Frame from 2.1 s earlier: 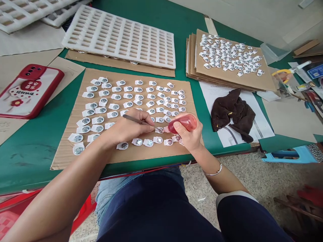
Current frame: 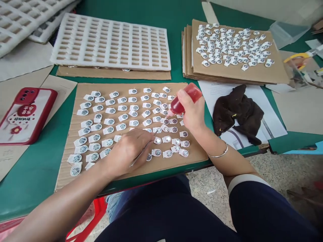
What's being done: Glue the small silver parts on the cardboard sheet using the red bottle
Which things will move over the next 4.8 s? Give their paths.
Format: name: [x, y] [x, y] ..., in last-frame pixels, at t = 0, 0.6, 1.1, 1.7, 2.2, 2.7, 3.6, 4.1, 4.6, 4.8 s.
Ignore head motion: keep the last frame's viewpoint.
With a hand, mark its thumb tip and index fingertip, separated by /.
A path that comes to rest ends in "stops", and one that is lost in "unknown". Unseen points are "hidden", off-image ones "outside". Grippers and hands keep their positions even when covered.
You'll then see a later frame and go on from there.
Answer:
red squeeze glue bottle: [185, 99] [178, 105] [170, 109] [164, 115] [163, 114] [164, 114] [166, 111] [168, 111] [168, 112] [166, 113]
metal tweezers: [142, 152] [145, 152] [154, 157] [158, 158] [158, 158] [158, 158] [158, 157] [156, 157] [152, 154] [147, 150]
left hand: [151, 145]/[158, 142] [152, 144]/[156, 142] [155, 148]/[156, 150] [158, 148]/[158, 152] [158, 148]/[158, 152] [157, 148]/[158, 152] [157, 148]/[158, 150] [156, 147]/[157, 151] [152, 147]/[155, 153] [152, 144]/[156, 147]
right hand: [179, 91]/[178, 97] [169, 101]/[172, 104] [159, 110]/[163, 110] [151, 119]/[157, 116] [151, 118]/[157, 116] [152, 118]/[157, 115] [154, 114]/[160, 111] [155, 114]/[161, 110] [154, 120]/[161, 114] [152, 121]/[161, 115]

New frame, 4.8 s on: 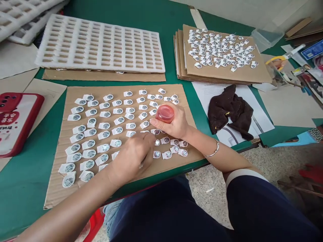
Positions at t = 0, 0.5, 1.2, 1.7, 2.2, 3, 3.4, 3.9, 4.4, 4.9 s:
red squeeze glue bottle: [165, 114] [193, 117] [183, 136] [180, 136] stops
metal tweezers: [147, 153] [140, 142] [140, 145] [140, 145] [140, 145] [141, 146] [140, 145] stops
left hand: [152, 147]/[156, 149] [150, 140]/[153, 142] [149, 141]/[153, 142] [149, 141]/[153, 145] [149, 142]/[154, 143] [149, 142]/[155, 144] [149, 142]/[155, 144] [150, 142]/[154, 143] [149, 141]/[153, 142] [149, 140]/[152, 141]
right hand: [151, 123]/[159, 117] [178, 122]/[188, 101] [174, 137]/[179, 129] [171, 138]/[175, 127] [172, 138]/[176, 128] [172, 138]/[177, 129] [173, 138]/[177, 129] stops

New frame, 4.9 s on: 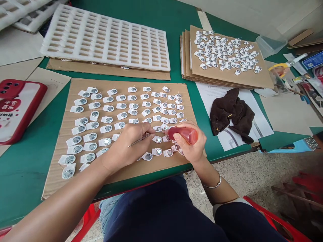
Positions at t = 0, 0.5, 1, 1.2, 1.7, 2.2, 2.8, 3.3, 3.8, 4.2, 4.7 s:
red squeeze glue bottle: [183, 134] [182, 135] [181, 135] [181, 135] [182, 135] [218, 99] [178, 75] [180, 76] [180, 76] [177, 79] [164, 94]
metal tweezers: [141, 139] [141, 137] [141, 138] [142, 137] [142, 137] [124, 124] [146, 123] [143, 126] [145, 129] [150, 134] [161, 141]
left hand: [152, 136]/[155, 137] [152, 134]/[154, 134] [153, 134]/[154, 135] [153, 134]/[154, 136] [153, 134]/[154, 135] [142, 119]/[141, 116] [155, 120]/[157, 121] [153, 122]/[155, 120] [153, 124]/[158, 121] [156, 126]/[160, 128] [159, 131]/[161, 134]
right hand: [175, 135]/[178, 127] [173, 136]/[177, 128] [173, 136]/[177, 128] [172, 137]/[177, 128] [176, 135]/[180, 127] [230, 91]/[209, 95] [175, 63]/[169, 74] [174, 65]/[174, 78] [176, 68]/[169, 75] [171, 69]/[172, 82] [150, 100]/[156, 97]

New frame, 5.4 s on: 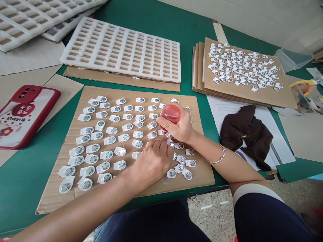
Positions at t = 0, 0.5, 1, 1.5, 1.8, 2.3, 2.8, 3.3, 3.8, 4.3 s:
red squeeze glue bottle: [170, 116] [171, 115] [172, 113] [173, 112] [173, 111] [174, 111] [172, 111] [202, 126] [196, 131] [193, 131]
metal tweezers: [167, 161] [167, 162] [166, 162] [167, 162] [166, 162] [166, 161] [162, 159] [152, 145] [150, 148] [150, 148]
left hand: [166, 151]/[166, 152] [166, 151]/[166, 152] [165, 151]/[166, 152] [166, 150]/[166, 152] [166, 150]/[166, 152] [166, 150]/[166, 150] [162, 150]/[166, 152] [159, 142]/[164, 141] stops
right hand: [156, 121]/[163, 116] [158, 119]/[164, 115] [159, 117]/[165, 115] [161, 115]/[166, 113] [161, 115]/[167, 112] [161, 115]/[168, 112] [160, 115]/[164, 110] [194, 126]/[198, 117] [185, 131]/[190, 126] [182, 132]/[187, 126]

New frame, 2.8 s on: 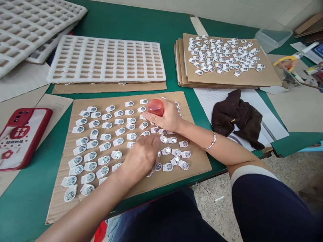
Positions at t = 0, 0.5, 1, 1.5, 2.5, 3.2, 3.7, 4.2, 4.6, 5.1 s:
red squeeze glue bottle: [155, 109] [184, 117] [180, 123] [178, 124] [177, 125] stops
metal tweezers: [155, 155] [143, 144] [142, 146] [142, 147] [142, 147] [142, 146] [143, 146] [141, 145] stops
left hand: [154, 147]/[158, 148] [149, 140]/[155, 138] [150, 141]/[154, 141] [149, 141]/[154, 140] [150, 141]/[154, 140] [150, 141]/[154, 140] [150, 141]/[154, 140] stops
right hand: [143, 115]/[149, 109] [176, 119]/[180, 110] [171, 126]/[175, 120] [169, 127]/[172, 120] [167, 129]/[172, 121] stops

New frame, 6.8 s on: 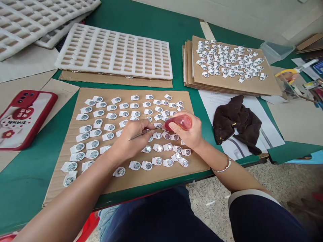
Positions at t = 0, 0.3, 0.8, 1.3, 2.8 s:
red squeeze glue bottle: [179, 123] [179, 123] [179, 124] [179, 124] [199, 99]
metal tweezers: [143, 134] [143, 132] [142, 131] [143, 131] [16, 139]
left hand: [154, 131]/[154, 132] [153, 130]/[154, 131] [153, 130]/[153, 130] [153, 130]/[153, 129] [62, 128]/[49, 125]
right hand: [170, 125]/[173, 120] [169, 126]/[173, 120] [169, 126]/[173, 121] [170, 127]/[174, 121] [211, 94]/[207, 97]

